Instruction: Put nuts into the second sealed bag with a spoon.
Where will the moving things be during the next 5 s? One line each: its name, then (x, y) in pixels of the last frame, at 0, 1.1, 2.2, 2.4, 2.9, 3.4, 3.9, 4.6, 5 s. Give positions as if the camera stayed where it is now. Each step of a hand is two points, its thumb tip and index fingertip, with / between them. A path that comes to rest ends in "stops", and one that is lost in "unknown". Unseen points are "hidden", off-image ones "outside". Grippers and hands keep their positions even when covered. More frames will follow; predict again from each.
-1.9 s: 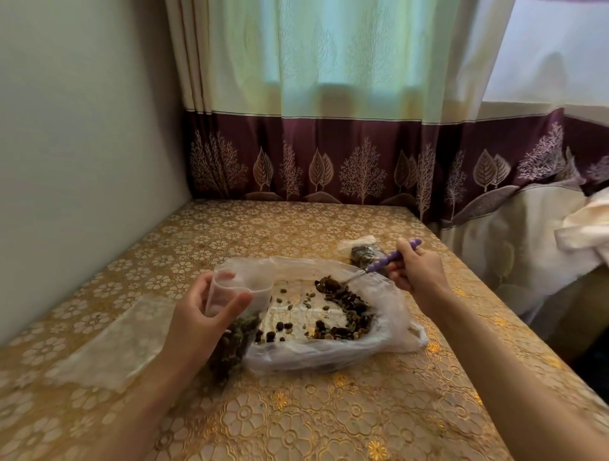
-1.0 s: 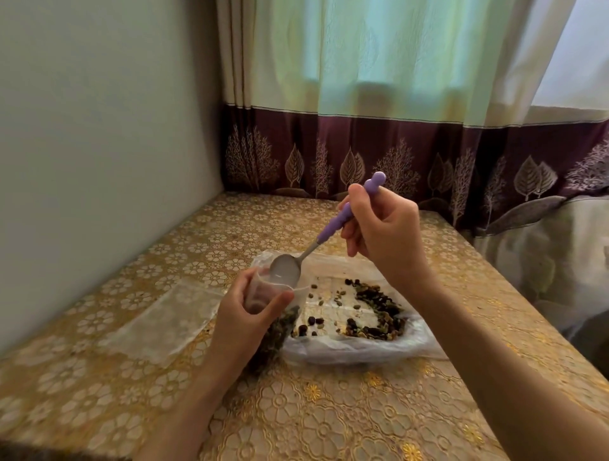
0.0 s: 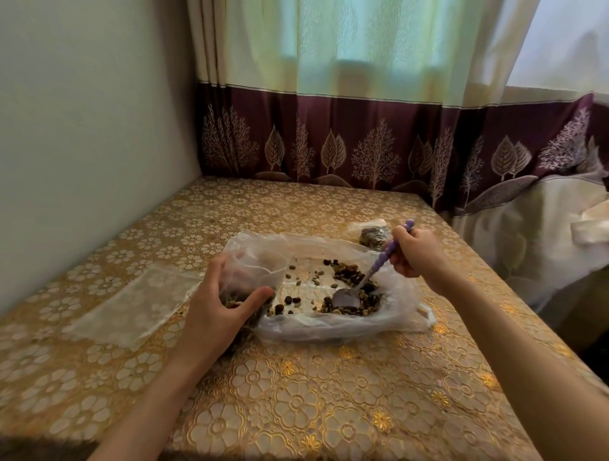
metal spoon with purple handle: (376, 266) (337, 218) (373, 266) (370, 275) (375, 289) (378, 284) (358, 219) (357, 216) (378, 250)
left hand: (272, 293)/(249, 251) (276, 302)/(250, 254) (275, 300)/(253, 258) (275, 300)/(251, 256) (275, 300)/(252, 259) (275, 301)/(251, 258) (275, 302)/(252, 260) stops
right hand: (395, 231)/(387, 250) (370, 190)/(361, 206) (405, 242)/(387, 262) (405, 248)/(388, 268) (398, 253)/(387, 278) (410, 259)/(395, 276) (402, 188)/(382, 211) (399, 186)/(380, 207) (401, 216)/(390, 234)

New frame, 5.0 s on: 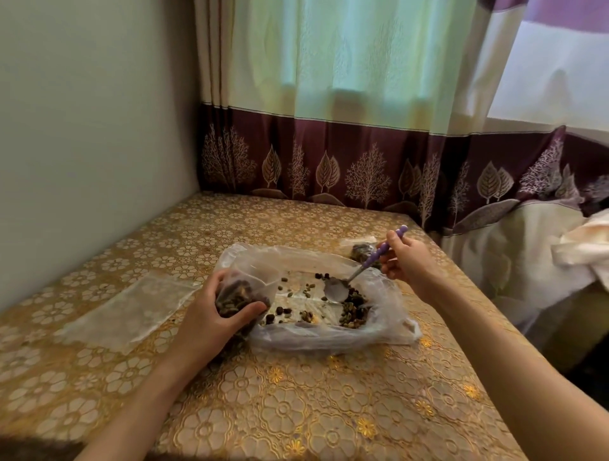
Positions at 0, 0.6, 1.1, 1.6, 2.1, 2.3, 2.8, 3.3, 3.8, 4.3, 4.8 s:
metal spoon with purple handle: (366, 263) (370, 282) (370, 284) (330, 228) (288, 218) (319, 215) (346, 275) (323, 296) (334, 268) (308, 230) (320, 222)
right hand: (388, 232)/(378, 248) (376, 241)/(372, 263) (385, 255)/(379, 271) (352, 197)/(345, 216) (299, 166)/(298, 194) (345, 169)/(331, 195) (373, 239)/(359, 260) (344, 261)/(335, 283) (364, 243)/(352, 257) (338, 191)/(327, 215) (352, 183)/(336, 209)

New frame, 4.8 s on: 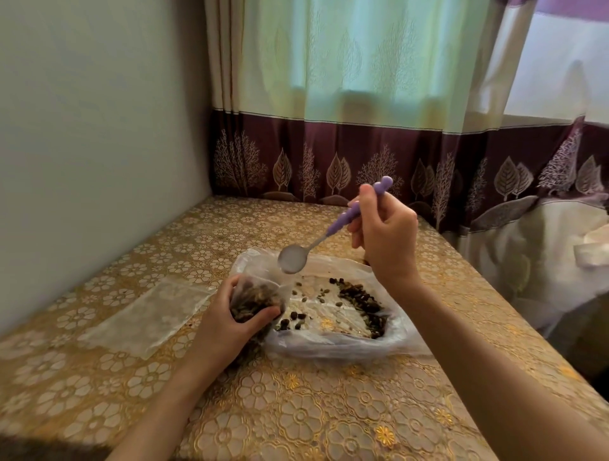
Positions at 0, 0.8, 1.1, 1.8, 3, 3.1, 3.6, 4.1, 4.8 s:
metal spoon with purple handle: (334, 227) (395, 286) (387, 296) (366, 290) (343, 235) (361, 248) (398, 303) (408, 303) (394, 302)
right hand: (366, 188)/(350, 214) (415, 243)/(402, 263) (399, 255)/(391, 280) (390, 268)/(378, 280) (381, 196)/(362, 218) (400, 217)/(384, 232) (430, 281)/(417, 299) (443, 284)/(423, 299) (417, 295)/(401, 306)

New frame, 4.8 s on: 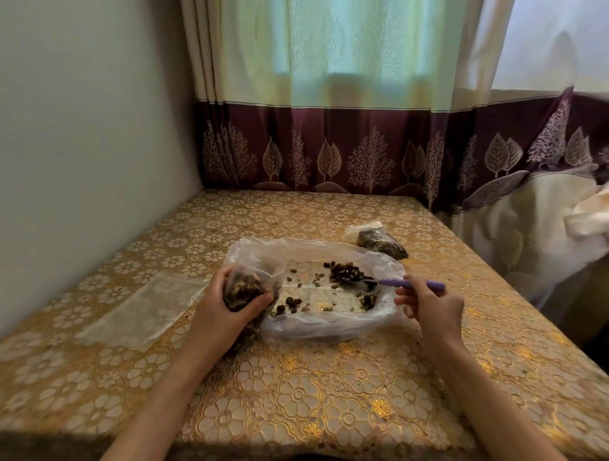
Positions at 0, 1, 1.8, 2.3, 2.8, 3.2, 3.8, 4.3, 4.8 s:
metal spoon with purple handle: (386, 281) (303, 248) (378, 277) (369, 270) (365, 251) (312, 234) (343, 229) (367, 276) (327, 289)
clear zip bag of mixed nuts: (246, 300) (243, 300) (239, 296) (241, 296) (240, 294) (239, 294) (236, 298) (231, 294) (231, 295)
left hand: (272, 300)/(252, 271) (268, 297)/(245, 266) (261, 291)/(238, 262) (261, 291)/(238, 262) (261, 290)/(239, 262) (258, 289)/(233, 259) (257, 286)/(238, 268) (245, 275)/(229, 267) (244, 275)/(227, 264)
right hand: (408, 273)/(394, 285) (325, 242)/(318, 241) (405, 259)/(393, 275) (387, 261)/(371, 271) (391, 242)/(378, 251) (348, 214)/(333, 236) (376, 217)/(362, 228) (393, 252)/(384, 263) (350, 259)/(340, 281)

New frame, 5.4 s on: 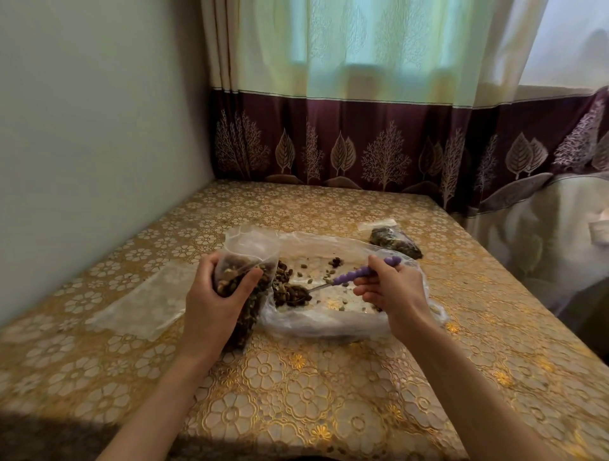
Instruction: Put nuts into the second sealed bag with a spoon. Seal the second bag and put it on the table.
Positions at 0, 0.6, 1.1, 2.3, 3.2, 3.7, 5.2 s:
metal spoon with purple handle: (341, 279) (328, 208) (313, 212) hidden (317, 294) stops
clear zip bag of mixed nuts: (245, 288) (243, 290) (243, 285) (224, 275) (221, 279) (231, 305) (252, 312)
left hand: (261, 272)/(242, 259) (267, 277)/(241, 254) (264, 271)/(240, 253) (252, 299)/(224, 249) (227, 287)/(220, 249) (230, 278)/(232, 259) (220, 265)/(226, 260)
right hand: (371, 257)/(354, 274) (368, 182)/(354, 201) (352, 195)/(336, 206) (257, 297)/(266, 252) (230, 293)/(235, 259) (239, 278)/(237, 270) (273, 261)/(269, 267)

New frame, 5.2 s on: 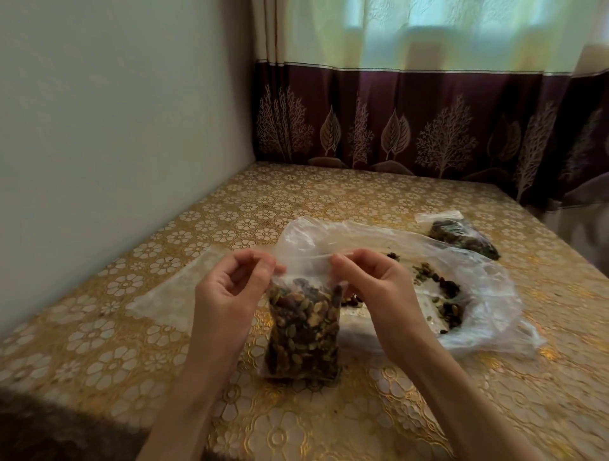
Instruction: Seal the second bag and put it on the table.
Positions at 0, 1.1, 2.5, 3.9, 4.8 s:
clear zip bag of mixed nuts: (304, 318) (306, 322) (306, 330) (298, 303) (515, 214)
left hand: (269, 261)/(274, 254) (293, 272)/(291, 269) (313, 275)/(317, 273) (294, 298)/(282, 266) (256, 291)/(250, 246)
right hand: (330, 259)/(324, 264) (321, 273)/(323, 277) (312, 279)/(311, 278) (353, 260)/(345, 246) (496, 229)/(548, 196)

